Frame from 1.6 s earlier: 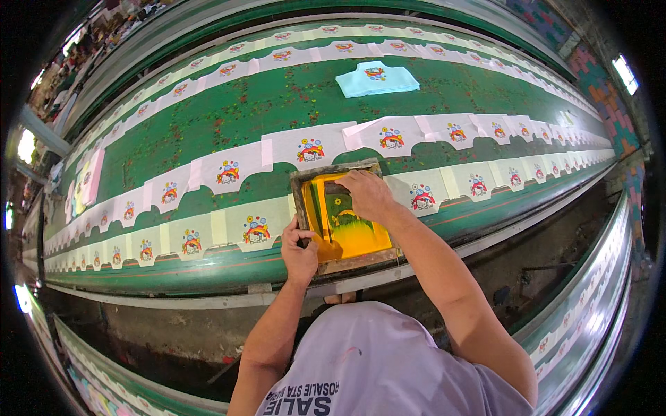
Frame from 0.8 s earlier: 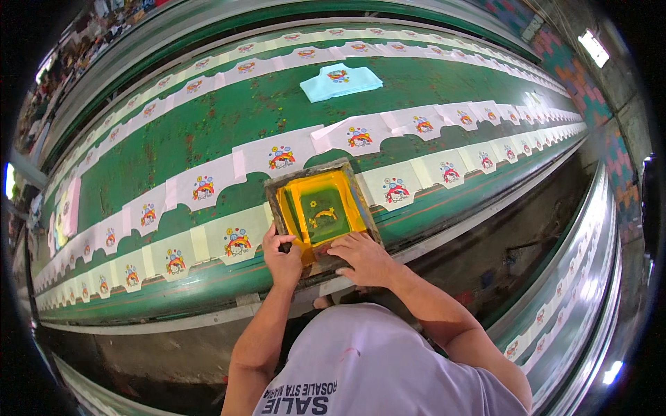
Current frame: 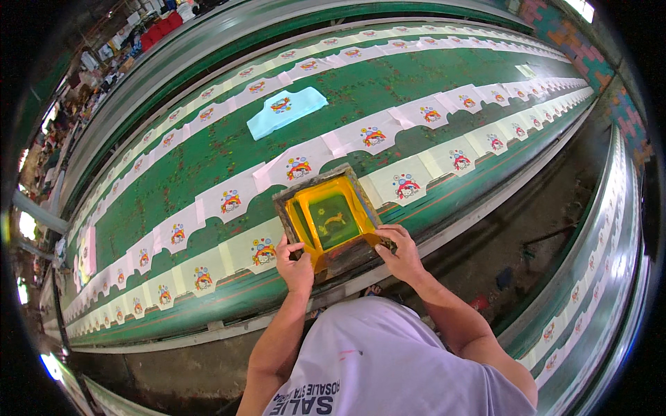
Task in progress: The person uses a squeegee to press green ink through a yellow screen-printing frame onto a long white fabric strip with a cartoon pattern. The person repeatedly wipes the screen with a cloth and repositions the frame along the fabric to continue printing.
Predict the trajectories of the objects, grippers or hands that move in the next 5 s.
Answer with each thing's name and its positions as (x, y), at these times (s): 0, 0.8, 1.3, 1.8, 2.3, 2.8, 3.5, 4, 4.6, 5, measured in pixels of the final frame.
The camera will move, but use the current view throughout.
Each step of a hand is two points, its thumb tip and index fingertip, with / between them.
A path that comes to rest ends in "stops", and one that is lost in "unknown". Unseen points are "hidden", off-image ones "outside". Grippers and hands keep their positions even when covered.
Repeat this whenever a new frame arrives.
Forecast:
wooden screen-printing frame with yellow ink: (330, 219) (330, 219) (335, 221) (339, 224) (337, 222) (337, 219) (384, 193) (400, 188) (391, 193) (396, 195)
small dark wooden squeegee: (347, 253) (344, 254) (346, 244) (330, 194) (345, 241) (348, 251) (403, 224) (423, 213) (414, 217) (418, 213)
left hand: (304, 252)/(300, 247) (303, 256)/(297, 246) (311, 256)/(306, 248) (316, 256)/(313, 249) (316, 256)/(315, 250) (313, 254)/(311, 247) (358, 228)/(356, 221) (370, 226)/(367, 217) (372, 228)/(367, 220) (375, 228)/(371, 221)
right hand: (377, 248)/(377, 233) (355, 261)/(342, 251) (359, 252)/(341, 241) (343, 201)/(327, 191) (362, 249)/(346, 241) (362, 269)/(354, 251) (430, 223)/(429, 206) (445, 219)/(443, 203) (426, 222)/(411, 212) (431, 222)/(416, 211)

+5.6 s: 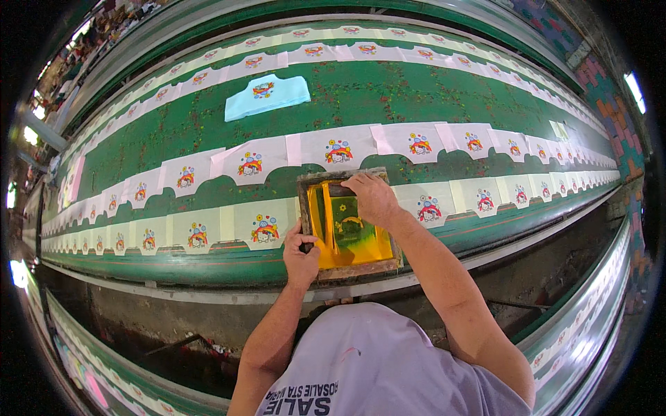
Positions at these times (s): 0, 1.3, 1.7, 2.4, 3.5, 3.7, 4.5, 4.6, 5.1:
wooden screen-printing frame with yellow ink: (349, 224) (363, 215) (419, 207) (411, 207) (418, 212) (420, 213) (418, 211) (422, 208) (460, 200)
small dark wooden squeegee: (348, 189) (369, 251) (427, 241) (433, 242) (425, 198) (424, 185) (431, 242) (434, 242) (466, 233)
left hand: (314, 248)/(314, 241) (326, 243)/(326, 236) (382, 233)/(383, 227) (381, 236)/(379, 228) (389, 238)/(391, 232) (390, 238)/(393, 232) (389, 236)/(390, 230) (387, 235)/(388, 229) (427, 224)/(431, 218)
right hand: (358, 200)/(346, 184) (402, 258)/(406, 241) (452, 247)/(456, 232) (440, 258)/(433, 244) (434, 209)/(423, 194) (431, 196)/(421, 181) (436, 259)/(430, 245) (439, 260)/(438, 244) (486, 235)/(488, 222)

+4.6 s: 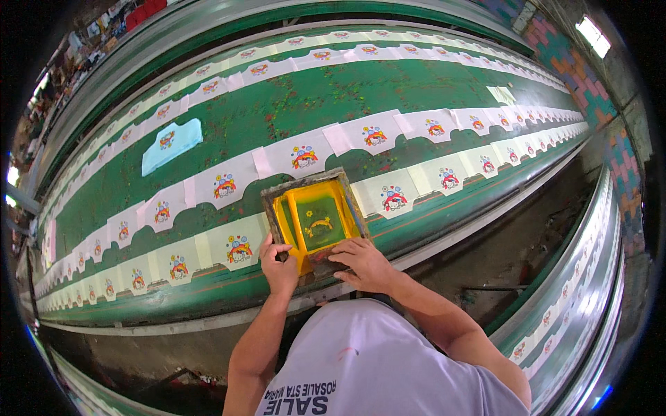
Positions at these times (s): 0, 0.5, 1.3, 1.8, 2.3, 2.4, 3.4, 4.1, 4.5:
wooden screen-printing frame with yellow ink: (315, 223) (360, 205) (386, 199) (375, 202) (382, 205) (384, 206) (386, 202) (417, 186) (439, 180)
small dark wooden squeegee: (329, 257) (374, 239) (408, 227) (398, 230) (397, 209) (389, 190) (403, 230) (430, 217) (457, 206)
left hand: (289, 256)/(287, 250) (328, 238)/(328, 231) (350, 235)/(348, 228) (349, 237)/(347, 229) (359, 236)/(358, 229) (360, 235)/(360, 229) (363, 232)/(361, 224) (392, 216)/(392, 209) (412, 212)/(411, 205)
right hand: (341, 275)/(333, 259) (402, 235)/(403, 221) (427, 237)/(427, 222) (407, 239)/(395, 227) (408, 222)/(394, 209) (400, 201)/(385, 189) (413, 245)/(402, 231) (454, 215)/(454, 202) (477, 204)/(476, 192)

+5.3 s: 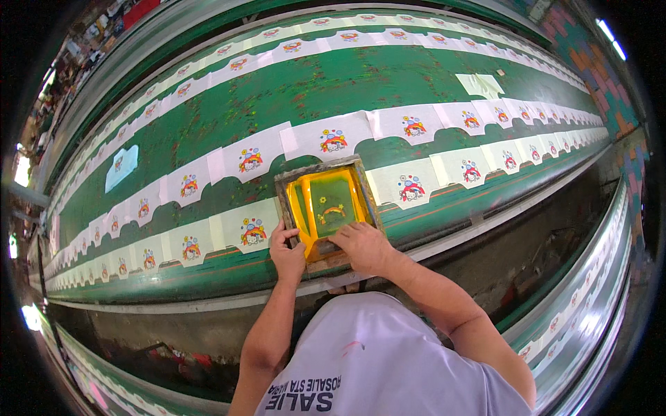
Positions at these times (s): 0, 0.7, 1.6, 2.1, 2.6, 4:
wooden screen-printing frame with yellow ink: (329, 212) (332, 215) (333, 212) (333, 208) (397, 191) (397, 194)
small dark wooden squeegee: (334, 243) (332, 204) (338, 243) (343, 243) (409, 223) (420, 221)
left hand: (299, 243)/(295, 230) (299, 237)/(291, 222) (302, 237)/(296, 222) (302, 240)/(298, 228) (369, 217)/(365, 213) (370, 225)/(369, 215)
right hand: (346, 254)/(333, 238) (343, 217)/(326, 202) (350, 256)/(335, 239) (372, 249)/(374, 230) (436, 227)/(440, 211) (429, 234)/(417, 217)

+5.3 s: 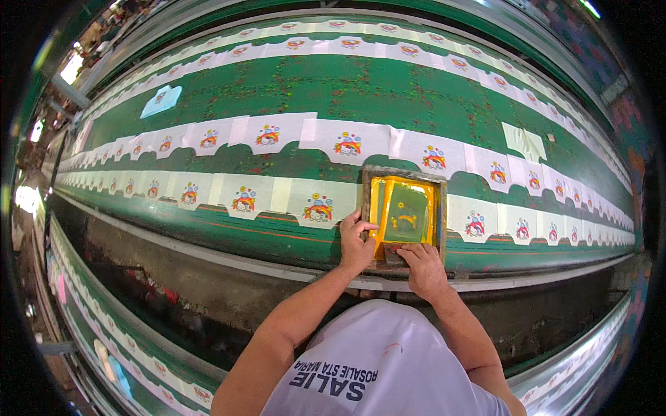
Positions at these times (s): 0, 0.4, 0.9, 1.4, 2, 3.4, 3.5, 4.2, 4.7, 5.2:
wooden screen-printing frame with yellow ink: (404, 217) (400, 218) (459, 225) (468, 225) (457, 224) (462, 229) (462, 229) (460, 230) (463, 227) (468, 223)
small dark wooden squeegee: (404, 252) (401, 253) (459, 256) (476, 257) (472, 250) (459, 205) (460, 221) (473, 202) (468, 254) (472, 256)
left hand: (369, 240)/(373, 230) (360, 235)/(365, 226) (421, 240)/(425, 233) (424, 242)/(427, 234) (427, 244)/(430, 234) (432, 238)/(421, 217) (433, 238)/(422, 217) (431, 236)/(422, 216) (433, 235)/(432, 215) (431, 238)/(436, 225)
right hand: (406, 270)/(401, 252) (422, 265)/(431, 250) (479, 268)/(487, 254) (484, 277)/(490, 265) (474, 264)/(475, 248) (469, 220)/(463, 205) (470, 229)/(463, 220) (482, 209)/(475, 196) (470, 270)/(470, 250) (490, 264)/(497, 250)

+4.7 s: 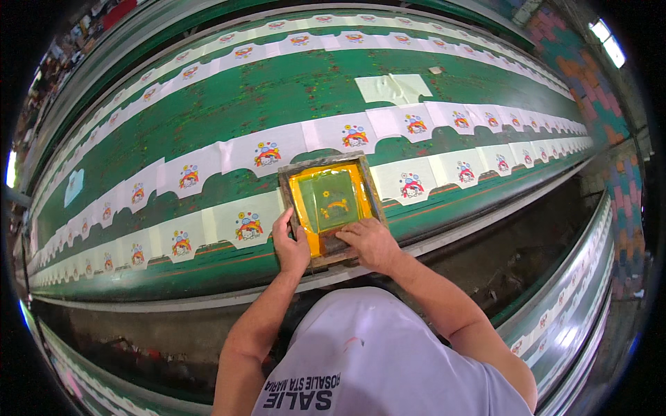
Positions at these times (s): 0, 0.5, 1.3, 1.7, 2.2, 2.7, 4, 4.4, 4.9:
wooden screen-printing frame with yellow ink: (333, 209) (331, 204) (402, 187) (394, 191) (398, 191) (400, 193) (407, 191) (429, 180) (458, 175)
small dark wooden squeegee: (340, 238) (343, 240) (419, 218) (419, 218) (422, 219) (414, 201) (419, 216) (436, 209) (469, 198)
left hand: (300, 229)/(290, 210) (300, 233)/(297, 218) (366, 217)/(366, 206) (366, 219)/(365, 209) (371, 219)/(371, 209) (375, 218)/(375, 210) (376, 216)/(378, 204) (401, 205)/(404, 195) (429, 199)/(430, 190)
right hand: (352, 254)/(339, 234) (373, 240)/(376, 222) (442, 222)/(444, 209) (426, 233)/(417, 219) (433, 230)/(421, 218) (424, 217)/(412, 199) (433, 229)/(431, 212) (463, 210)/(464, 199) (490, 203)/(492, 190)

